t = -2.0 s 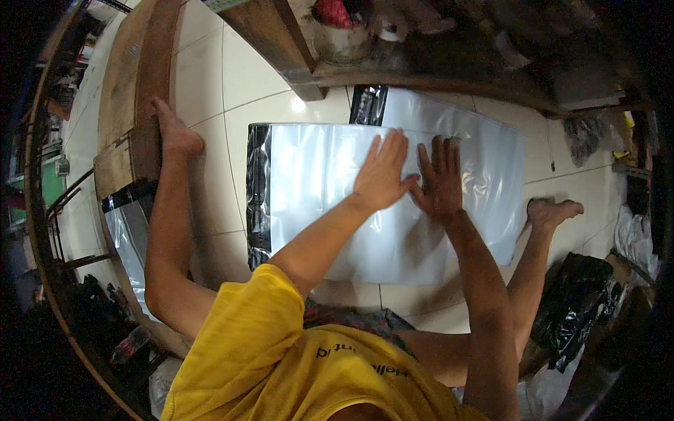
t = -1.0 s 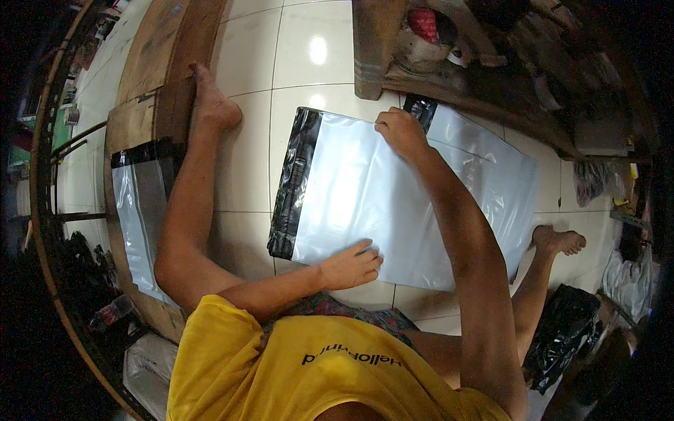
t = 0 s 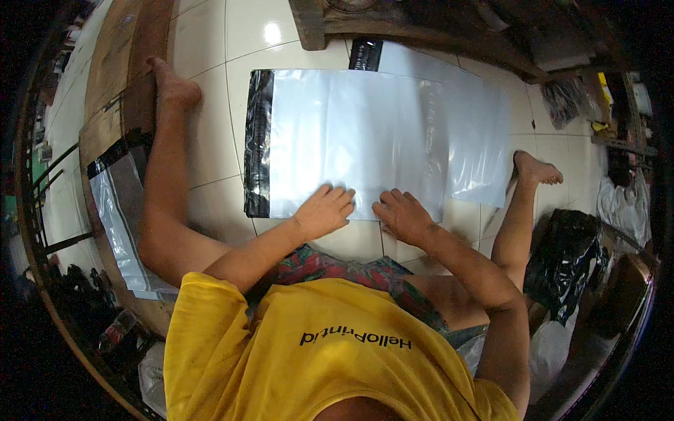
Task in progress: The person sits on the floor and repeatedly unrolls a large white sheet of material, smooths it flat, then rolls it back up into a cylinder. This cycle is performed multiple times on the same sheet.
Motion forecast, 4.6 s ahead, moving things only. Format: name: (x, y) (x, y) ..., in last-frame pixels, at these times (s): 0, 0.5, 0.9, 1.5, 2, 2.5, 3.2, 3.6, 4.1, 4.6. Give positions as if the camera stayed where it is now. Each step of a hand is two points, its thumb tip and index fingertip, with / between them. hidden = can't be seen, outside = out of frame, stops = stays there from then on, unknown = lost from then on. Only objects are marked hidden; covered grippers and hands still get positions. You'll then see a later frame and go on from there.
stack of white plastic mailer bags with black strip: (345, 143) (351, 142) (346, 143) (330, 143) (348, 142) (350, 144) (350, 144) (348, 144) (353, 142) (357, 140)
left hand: (343, 222)/(348, 206) (345, 221)/(348, 203) (345, 221)/(350, 205) (327, 219)/(330, 210) (359, 232)/(363, 217) (388, 225)/(389, 217) (400, 224)/(403, 217) (365, 236)/(369, 223) (344, 217)/(347, 209) (327, 202)/(331, 190)
right hand: (385, 223)/(382, 210) (383, 218)/(379, 210) (359, 139)/(366, 123) (320, 75)/(324, 74) (397, 73)/(403, 63) (410, 86)/(413, 83) (422, 86)/(418, 76) (404, 165)/(403, 155) (376, 218)/(376, 210) (352, 197)/(360, 193)

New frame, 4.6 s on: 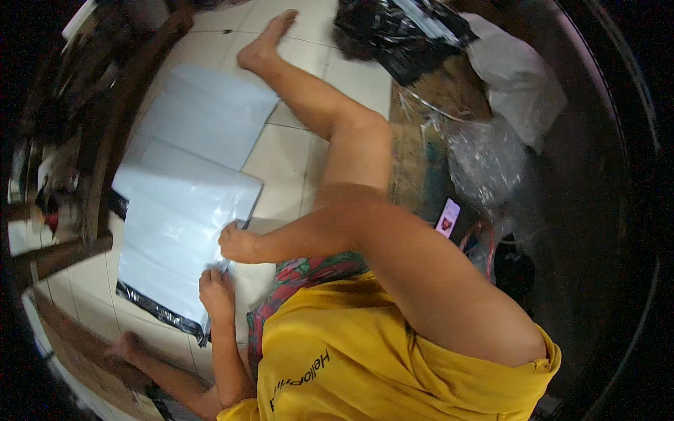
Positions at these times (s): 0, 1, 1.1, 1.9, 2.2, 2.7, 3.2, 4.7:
stack of white plastic mailer bags with black strip: (181, 234) (167, 237) (166, 238) (174, 243) (175, 241) (175, 233) (171, 236) (174, 239)
left hand: (226, 278)/(217, 271) (203, 304)/(194, 298) (202, 308)/(193, 302) (206, 312)/(201, 303) (207, 313)/(201, 303) (208, 312)/(202, 302) stops
right hand: (232, 251)/(232, 241) (220, 241)/(223, 238) (220, 242)/(223, 238) (256, 186)/(243, 179) (256, 196)/(237, 171) (242, 161)/(242, 173) (226, 167)/(229, 175) (209, 176)/(214, 172)

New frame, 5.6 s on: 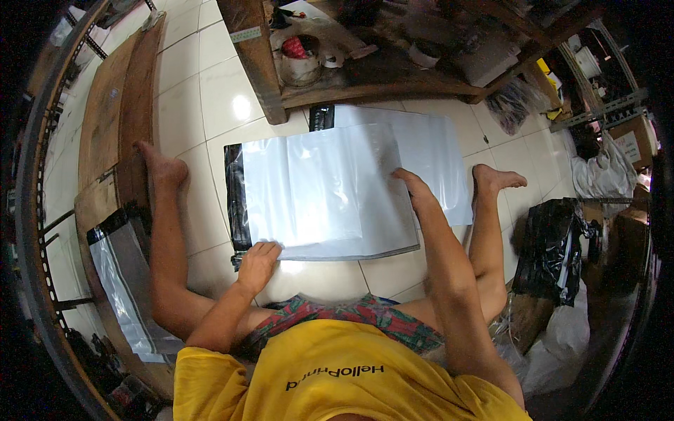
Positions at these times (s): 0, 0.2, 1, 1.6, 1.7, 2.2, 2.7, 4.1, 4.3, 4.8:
left hand: (274, 262)/(279, 248) (275, 262)/(280, 247) (273, 261)/(279, 250) (273, 261)/(279, 250) (274, 260)/(280, 249) (276, 255)/(278, 246) (274, 260)/(276, 249) (268, 242)/(269, 225) (263, 222)/(255, 213) (299, 219)/(297, 195)
right hand: (392, 173)/(385, 175) (393, 174)/(389, 172) (386, 161)/(389, 151) (382, 140)/(384, 131) (391, 144)/(396, 134) (381, 253)/(373, 236) (407, 248)/(395, 236) (391, 223)/(381, 206) (392, 202)/(395, 183) (385, 198)/(386, 173)

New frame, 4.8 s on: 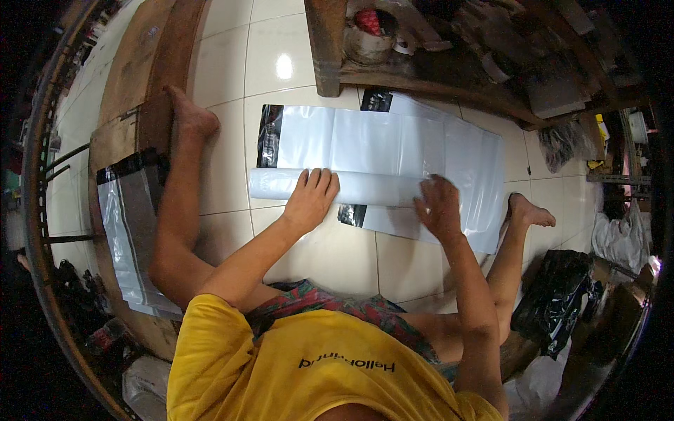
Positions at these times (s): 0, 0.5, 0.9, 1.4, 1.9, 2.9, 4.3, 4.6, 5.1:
stack of white plastic mailer bags with black strip: (348, 166) (346, 150) (345, 132) (353, 164) (320, 130) (356, 141) (347, 136) (305, 162) (309, 155)
left hand: (328, 201)/(332, 176) (337, 171)/(340, 148) (338, 136)/(336, 117) (327, 142)/(340, 144) (340, 204)/(274, 144) (330, 197)/(297, 157) (335, 191)/(287, 160) (336, 192)/(288, 164) (338, 192)/(291, 159)
right hand: (420, 202)/(428, 177) (427, 162)/(433, 144) (389, 154)/(387, 126) (379, 180)/(385, 171) (304, 218)/(310, 162) (304, 206)/(288, 164) unknown

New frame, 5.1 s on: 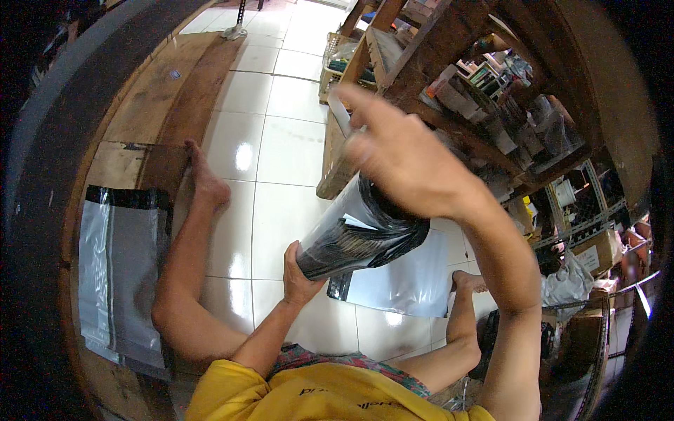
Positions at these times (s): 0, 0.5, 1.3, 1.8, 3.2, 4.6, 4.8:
stack of white plastic mailer bags with black strip: (350, 234) (347, 237) (346, 233) (346, 241) (345, 224) (333, 199) (312, 176)
left hand: (327, 273)/(296, 242) (323, 271)/(303, 238) (323, 273)/(300, 239) (326, 272)/(301, 238) (323, 272)/(299, 239) (311, 259)/(305, 248) (303, 256)/(291, 238)
right hand: (340, 151)/(344, 99) (329, 165)/(328, 102) (351, 162)/(343, 96) (342, 166)/(344, 109) (410, 125)/(389, 55) (337, 241)/(349, 206) (327, 193)/(341, 153)

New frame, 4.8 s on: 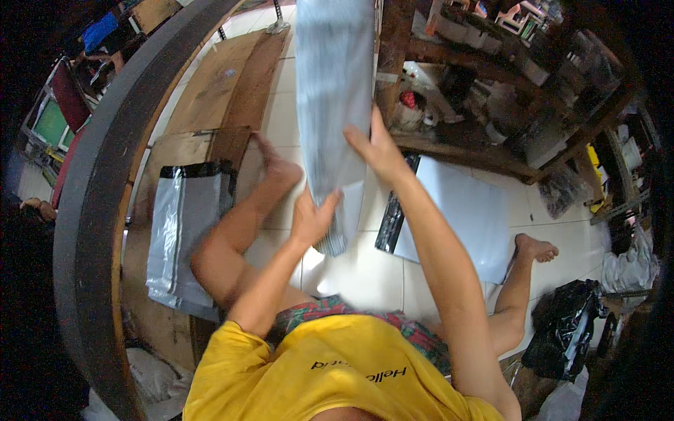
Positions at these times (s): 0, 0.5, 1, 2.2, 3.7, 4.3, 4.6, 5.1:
stack of white plastic mailer bags with black strip: (335, 121) (306, 135) (322, 144) (331, 153) (317, 159) stops
left hand: (336, 195)/(329, 181) (311, 157)/(301, 153) (328, 165)/(317, 152) (324, 178)/(314, 158) (271, 176)/(265, 168) (269, 169)/(267, 165) (268, 165)/(265, 165) (274, 149)/(270, 150)
right hand: (340, 129)/(362, 99) (300, 132)/(313, 123) (313, 140)/(322, 147) (344, 171)/(352, 171) (363, 156)/(366, 157) (367, 160)/(367, 155) (360, 155)/(369, 155) (361, 143)/(366, 144)

